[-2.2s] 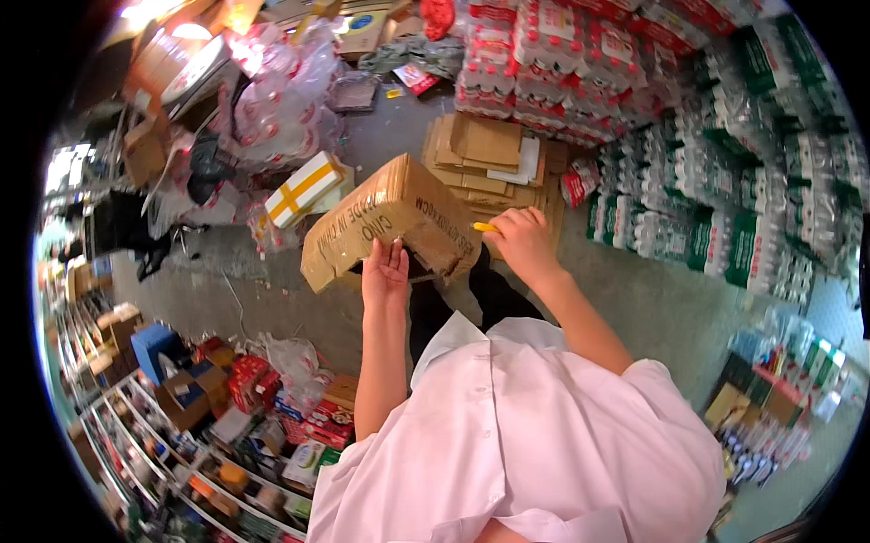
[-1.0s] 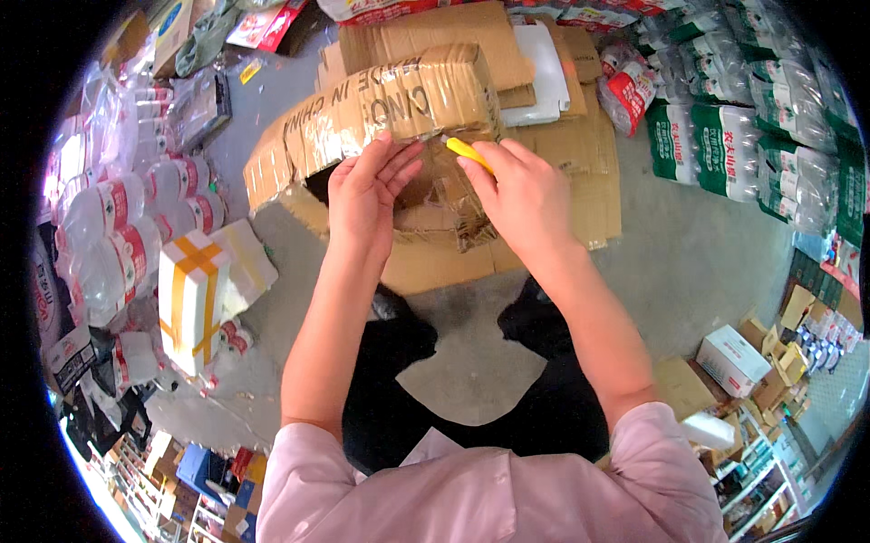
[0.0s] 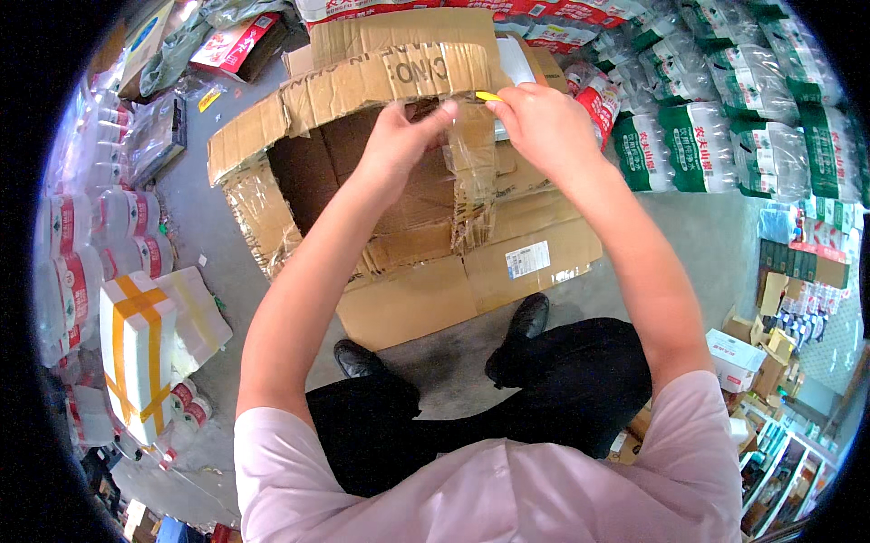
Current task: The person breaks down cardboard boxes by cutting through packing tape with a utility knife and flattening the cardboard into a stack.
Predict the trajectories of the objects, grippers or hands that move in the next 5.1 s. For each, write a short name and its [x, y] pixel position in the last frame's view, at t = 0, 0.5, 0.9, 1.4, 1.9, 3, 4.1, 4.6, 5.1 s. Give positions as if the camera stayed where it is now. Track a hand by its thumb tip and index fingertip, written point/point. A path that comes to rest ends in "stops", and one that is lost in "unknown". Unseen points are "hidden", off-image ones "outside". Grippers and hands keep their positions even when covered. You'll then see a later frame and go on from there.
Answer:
brown taped cardboard box: [360, 166] [360, 164] [359, 165] [360, 159] [355, 164] [361, 180] [372, 210] [393, 135] [425, 162]
yellow utility knife: [489, 98] [480, 101] [480, 101] [495, 106] [510, 111] [468, 135] [548, 85] [547, 60] [569, 78]
left hand: [449, 105]/[441, 103] [461, 119]/[447, 102] [457, 116]/[448, 100] [458, 119]/[449, 97] [442, 107]/[430, 118] [393, 116]/[405, 123] [460, 168]/[448, 189] [469, 260]/[452, 256] [424, 178]/[424, 153]
right hand: [496, 104]/[510, 107] [485, 110]/[505, 112] [484, 111]/[506, 115] [502, 111]/[520, 121] [515, 120]/[522, 112] [478, 143]/[483, 131] [532, 88]/[541, 98] [523, 62]/[534, 53] [538, 86]/[542, 90]

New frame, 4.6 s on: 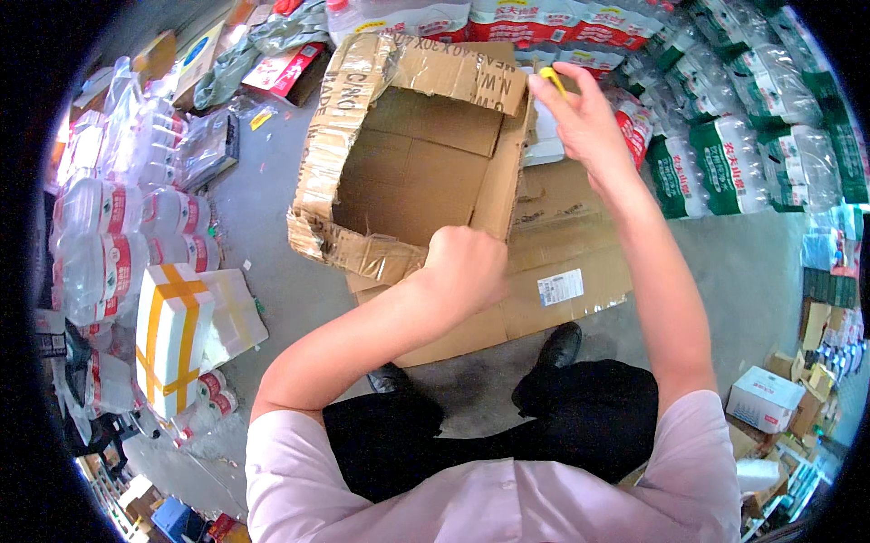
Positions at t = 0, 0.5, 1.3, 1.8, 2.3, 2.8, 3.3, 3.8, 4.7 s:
brown taped cardboard box: [415, 156] [448, 183] [490, 168] [406, 130] [395, 139] [394, 148] [397, 150] [393, 151] [387, 156]
yellow utility knife: [553, 80] [585, 99] [598, 73] [522, 126] [499, 142] [493, 156] [501, 145] [486, 181] [486, 199]
left hand: [488, 277]/[472, 273] [445, 197]/[444, 173] [415, 213]/[403, 195] [358, 151]/[359, 134] [442, 214]/[442, 177] [465, 237]/[448, 211] [473, 222]/[461, 207] [456, 203]/[453, 182] [464, 188]/[445, 180]
right hand: [526, 83]/[546, 76] [555, 109]/[561, 113] [562, 47]/[586, 29] [504, 136]/[488, 126] [489, 154]/[483, 133] [482, 168]/[478, 153] [504, 147]/[491, 160] [492, 184]/[499, 204] [487, 207]/[490, 223]

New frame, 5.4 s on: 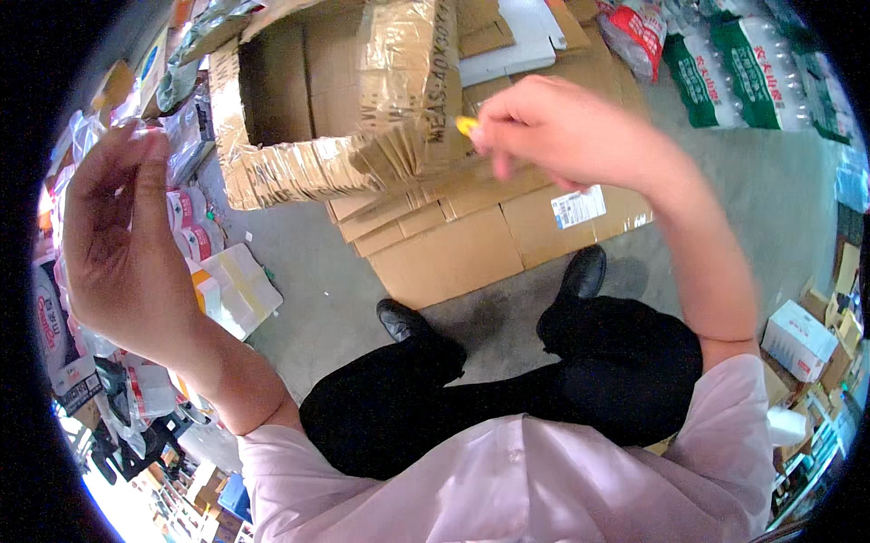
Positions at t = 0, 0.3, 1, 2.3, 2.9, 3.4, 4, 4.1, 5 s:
brown taped cardboard box: [333, 92] [333, 92] [333, 92] [329, 85] [335, 125] [233, 144] [401, 123] [424, 117] [333, 102]
yellow utility knife: [468, 126] [448, 64] [446, 66] [540, 23] outside outside outside outside [559, 18]
left hand: [157, 150]/[141, 123] [320, 125]/[315, 76] [333, 131]/[310, 108] [263, 177]/[243, 160] [309, 205]/[269, 210] [115, 213]/[123, 204] [394, 127]/[382, 130] [386, 110]/[354, 130] [321, 14]/[333, 8]
right hand: [475, 127]/[489, 149] [455, 67]/[445, 90] [451, 70]/[445, 93] [505, 34]/[509, 37] outside outside outside outside [575, 38]/[591, 28]

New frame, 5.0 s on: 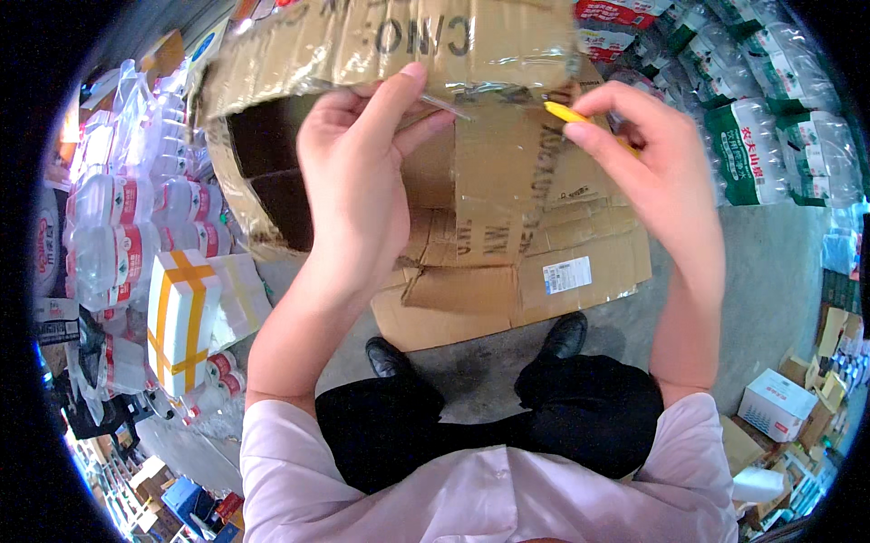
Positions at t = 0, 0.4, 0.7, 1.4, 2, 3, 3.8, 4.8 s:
brown taped cardboard box: [394, 149] [403, 176] [401, 171] [411, 164] [393, 166] [401, 165] [395, 183] [392, 191]
yellow utility knife: [567, 114] [483, 136] [479, 125] [493, 112] [459, 120] [501, 106] [500, 127] [495, 133]
left hand: [403, 78]/[410, 75] [415, 105]/[423, 108] [420, 107]/[429, 108] [440, 90]/[444, 91] [421, 93]/[431, 94] [437, 91]/[447, 94] [409, 114]/[413, 114] [437, 125]/[445, 127]
right hand: [575, 131]/[589, 122] [483, 143]/[494, 133] [481, 127]/[490, 120] [500, 117]/[509, 117] [467, 124]/[478, 118] [499, 115]/[511, 113] [498, 130]/[511, 123] [512, 139]/[507, 134]

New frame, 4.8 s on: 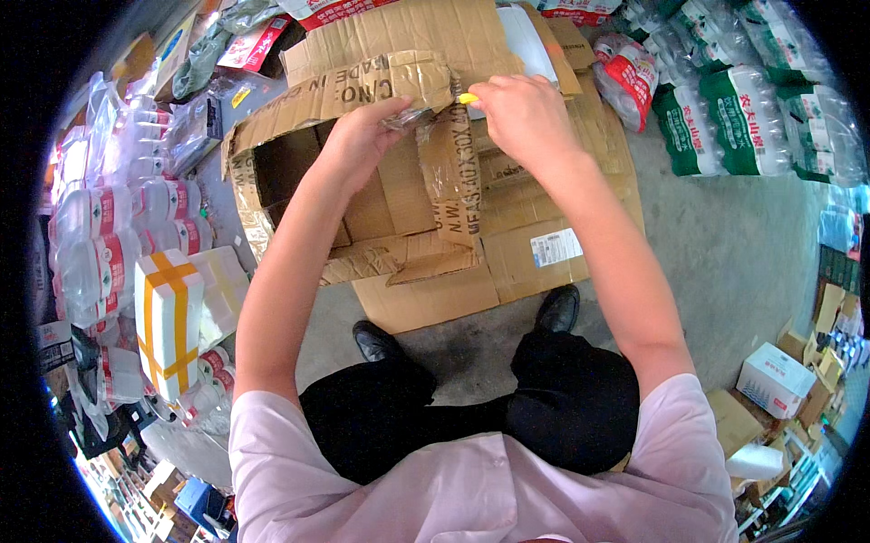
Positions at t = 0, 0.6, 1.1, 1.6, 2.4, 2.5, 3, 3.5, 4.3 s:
brown taped cardboard box: [356, 170] [356, 182] [352, 197] [366, 191] [366, 200] [365, 200] [369, 199] [348, 214] [333, 206]
yellow utility knife: [468, 99] [484, 95] [478, 113] [485, 49] [478, 47] [475, 50] [442, 127] [436, 230] [588, 48]
left hand: [402, 95]/[413, 97] [398, 116]/[415, 119] [381, 133]/[372, 130] [268, 178]/[232, 147] [244, 154]/[239, 132] [241, 163]/[235, 137] [236, 145]/[238, 138] [240, 144]/[240, 140] [139, 199]/[183, 158]
right hand: [487, 104]/[482, 99] [490, 104]/[489, 88] [472, 122]/[451, 87] [459, 50]/[475, 55] [459, 45]/[474, 56] [456, 47]/[471, 58] [424, 134]/[415, 108] [470, 216]/[451, 208] [533, 85]/[540, 61]

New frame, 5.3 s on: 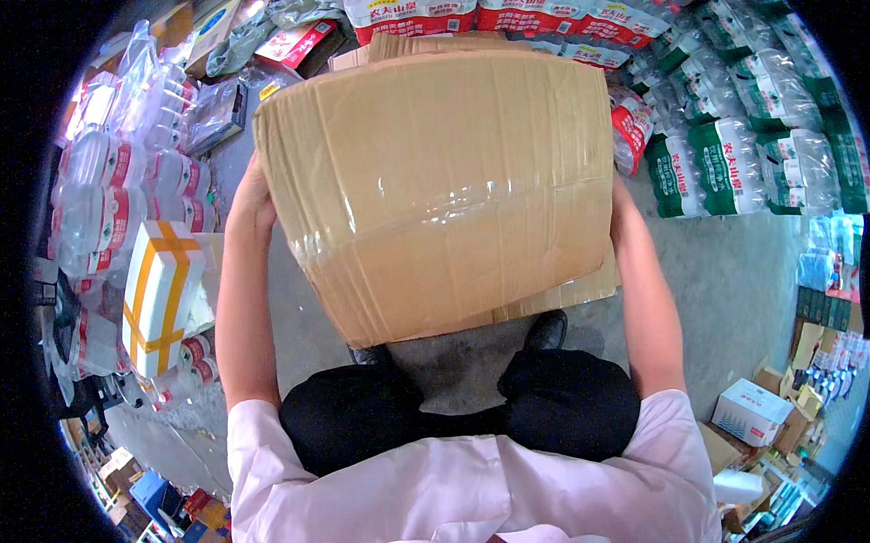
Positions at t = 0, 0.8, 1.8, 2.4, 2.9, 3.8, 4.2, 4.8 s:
brown taped cardboard box: [442, 193] [466, 199] [472, 226] [482, 231] [493, 226] [458, 238] [458, 238] [467, 238]
yellow utility knife: hidden hidden hidden hidden [611, 209] [419, 267] [431, 263] [450, 259]
left hand: [279, 133]/[298, 130] [350, 152]/[348, 145] [371, 180]/[358, 186] [362, 142]/[346, 125] [425, 178]/[418, 167] [434, 186]/[415, 169] [433, 191]/[414, 167] [433, 193]/[415, 171]
right hand: [579, 153]/[567, 147] [585, 185]/[574, 183] [583, 199]/[570, 193] [579, 206]/[568, 203] [606, 198]/[609, 202] [419, 273]/[425, 264] [429, 266]/[436, 260] [451, 261]/[460, 256]

